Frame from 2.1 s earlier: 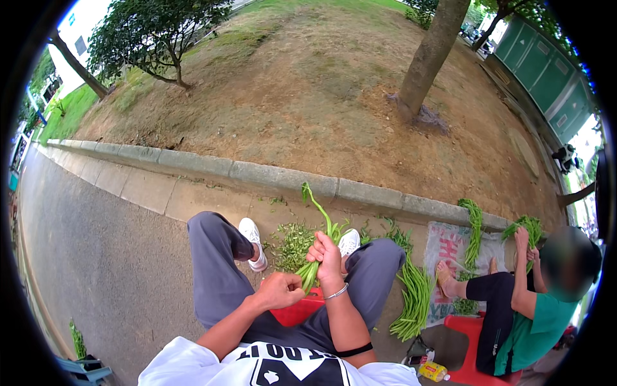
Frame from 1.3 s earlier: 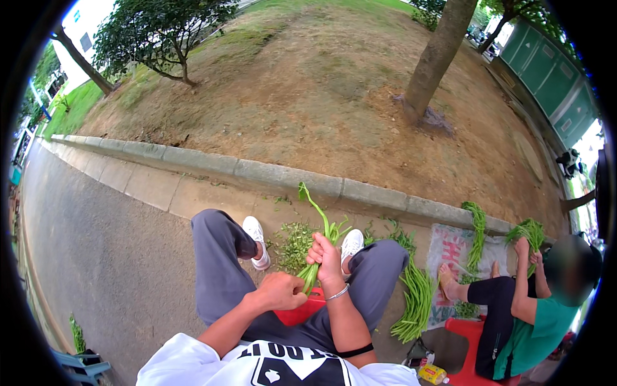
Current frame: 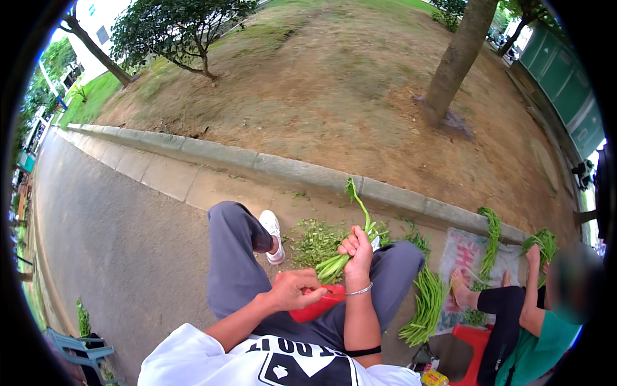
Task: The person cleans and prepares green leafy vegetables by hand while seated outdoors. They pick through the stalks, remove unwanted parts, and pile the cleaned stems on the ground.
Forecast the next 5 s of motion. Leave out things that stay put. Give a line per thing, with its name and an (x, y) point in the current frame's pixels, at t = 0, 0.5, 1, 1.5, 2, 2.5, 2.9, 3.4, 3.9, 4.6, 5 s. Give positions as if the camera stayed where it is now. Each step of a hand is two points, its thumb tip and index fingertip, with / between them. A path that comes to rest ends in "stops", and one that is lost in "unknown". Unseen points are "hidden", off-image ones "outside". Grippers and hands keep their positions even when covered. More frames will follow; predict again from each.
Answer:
bunch of green vegetable stalks: (349, 255) (349, 255) (349, 255) (348, 255) (346, 255) (345, 255) (347, 253) (351, 250) (353, 246) (343, 211) (333, 205)
left hand: (323, 292)/(319, 292) (322, 286)/(322, 281) (320, 281)/(321, 271) (320, 286)/(321, 279) (318, 286)/(317, 278) (318, 285)/(316, 279) (320, 284)/(316, 279) (323, 275)/(321, 264) (323, 252)/(319, 245) (359, 214)/(346, 198) (345, 199)/(343, 200)
right hand: (358, 227)/(354, 229) (359, 228)/(355, 230) (358, 228)/(354, 230) (355, 228)/(352, 231) (353, 228)/(348, 230) (352, 228)/(347, 231) (357, 227)/(353, 229) (358, 224)/(352, 227) (363, 218)/(358, 220) (326, 216)/(336, 206) (326, 221)/(332, 205)

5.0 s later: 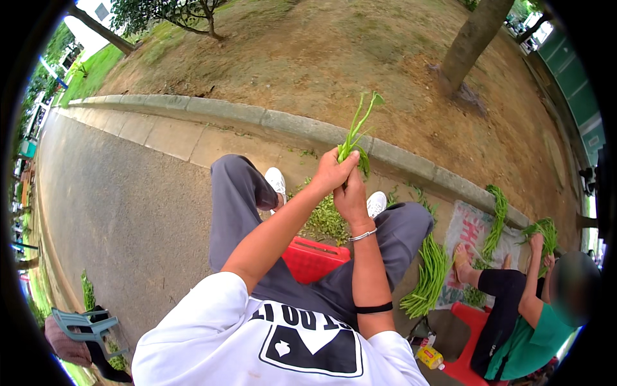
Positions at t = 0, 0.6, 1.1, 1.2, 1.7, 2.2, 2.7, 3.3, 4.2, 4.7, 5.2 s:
bunch of green vegetable stalks: (344, 160) (335, 148) (354, 173) (353, 175) (350, 177) (337, 168) (330, 166) (332, 170) (323, 167) (331, 168) (316, 169)
left hand: (357, 154)/(355, 157) (345, 135)/(346, 140) (369, 171)/(366, 170) (368, 175)/(365, 174) (367, 176)/(364, 177) (351, 160)/(349, 167) (345, 158)/(340, 162) (345, 165)/(343, 166) (335, 162)/(330, 168) (344, 165)/(341, 168) (330, 164)/(326, 170)
right hand: (337, 177)/(344, 160) (353, 175)/(355, 165) (376, 170)/(383, 161) (373, 170)/(378, 163) (380, 168)/(380, 169) (368, 170)/(368, 170) (357, 178)/(359, 176) (365, 170)/(367, 165) (355, 168)/(355, 166) (361, 164)/(355, 163) (379, 162)/(377, 158)

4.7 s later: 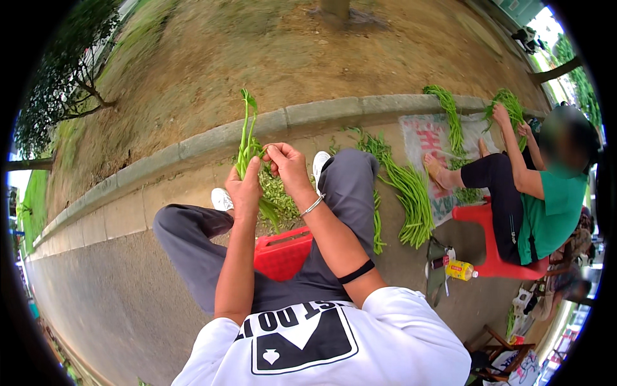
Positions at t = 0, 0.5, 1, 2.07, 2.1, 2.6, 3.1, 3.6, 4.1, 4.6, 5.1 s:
bunch of green vegetable stalks: (245, 169) (234, 178) (239, 179) (257, 180) (256, 181) (257, 183) (254, 186) (252, 187) (247, 186) (229, 171) (243, 157)
left hand: (254, 159)/(255, 161) (242, 165)/(243, 173) (245, 170)/(247, 174) (265, 171)/(265, 176) (265, 172)/(266, 176) (265, 176)/(266, 179) (262, 177)/(264, 181) (261, 179)/(261, 185) (256, 178)/(256, 186) (238, 158)/(244, 165) (252, 151)/(251, 156)
right hand: (271, 147)/(265, 149) (286, 135)/(283, 132) (348, 162)/(347, 153) (375, 252)/(378, 253) (376, 252)/(378, 253) (378, 251)/(381, 252) (387, 254)/(388, 255) (399, 268)/(400, 269) (405, 284)/(407, 286) (397, 235)/(402, 233) (287, 134)/(286, 130)

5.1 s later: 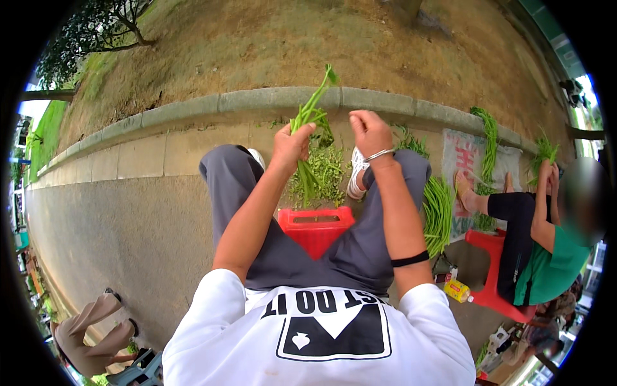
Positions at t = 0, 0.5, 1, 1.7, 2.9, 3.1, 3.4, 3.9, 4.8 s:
bunch of green vegetable stalks: (301, 127) (305, 133) (306, 134) (300, 139) (294, 137) (294, 136) (292, 136) (290, 132) (303, 146)
left hand: (313, 124)/(309, 129) (317, 135)/(314, 131) (317, 137)/(314, 132) (306, 144)/(301, 131) (301, 140)/(296, 131) (301, 137)/(295, 129) (300, 138)/(296, 129) (298, 133)/(293, 126) (308, 149)/(307, 139)
right hand: (355, 118)/(354, 114) (336, 127)/(333, 121) (332, 128)/(333, 127) (365, 104)/(368, 98) (373, 89)/(374, 89) (368, 96)/(370, 96) (363, 103)/(364, 104) (362, 102)/(365, 101) (368, 94)/(369, 85)

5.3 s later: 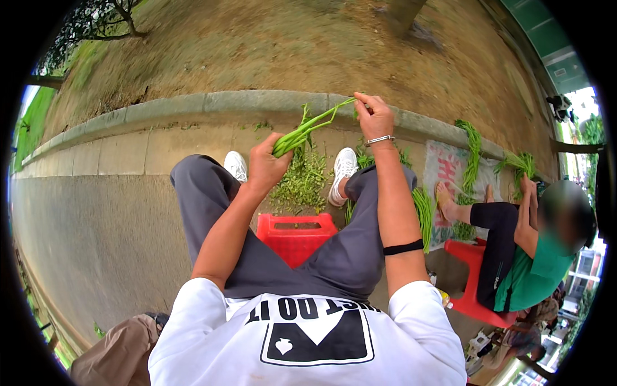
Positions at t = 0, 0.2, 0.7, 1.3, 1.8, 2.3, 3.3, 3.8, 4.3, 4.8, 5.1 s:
bunch of green vegetable stalks: (286, 144) (286, 144) (287, 144) (295, 150) (295, 153) (293, 149) (293, 145) (277, 139) (289, 145) stops
left hand: (291, 149)/(288, 141) (290, 148)/(287, 140) (291, 147)/(287, 140) (296, 158)/(295, 147) (298, 159)/(297, 150) (296, 155)/(295, 147) (299, 151)/(296, 145) (286, 143)/(285, 139) (298, 149)/(296, 144) stops
right hand: (357, 102)/(357, 95) (357, 103)/(356, 97) (358, 103)/(358, 96) (357, 103)/(361, 98) (357, 102)/(360, 100) (358, 103)/(360, 101) (359, 101)/(361, 100) (385, 96)/(386, 95) (350, 103)/(355, 94) (348, 101)/(349, 95) (350, 100)/(350, 97)

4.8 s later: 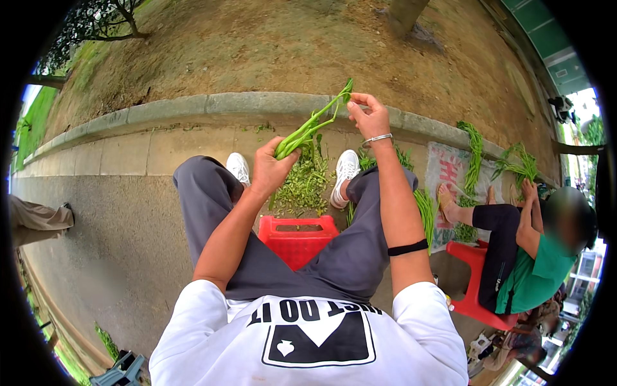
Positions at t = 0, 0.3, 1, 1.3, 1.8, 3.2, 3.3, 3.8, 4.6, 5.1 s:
bunch of green vegetable stalks: (289, 146) (291, 146) (297, 147) (291, 141) (272, 136) (285, 138) (287, 139) (279, 135) (284, 138) (278, 137)
left hand: (299, 151)/(296, 146) (300, 151)/(297, 146) (304, 153)/(301, 146) (301, 146)/(298, 141) (283, 135)/(280, 133) (298, 142)/(295, 138) (300, 141)/(296, 137) (291, 133)/(285, 135) (296, 138)/(292, 134) (290, 137)/(287, 134)
right hand: (350, 103)/(352, 97) (353, 102)/(353, 99) (366, 101)/(367, 103) (396, 95)/(393, 97) (346, 114)/(348, 115) (310, 129)/(309, 124) (310, 128)/(310, 125) (347, 102)/(345, 100) (304, 130)/(303, 116) (302, 133)/(301, 128)

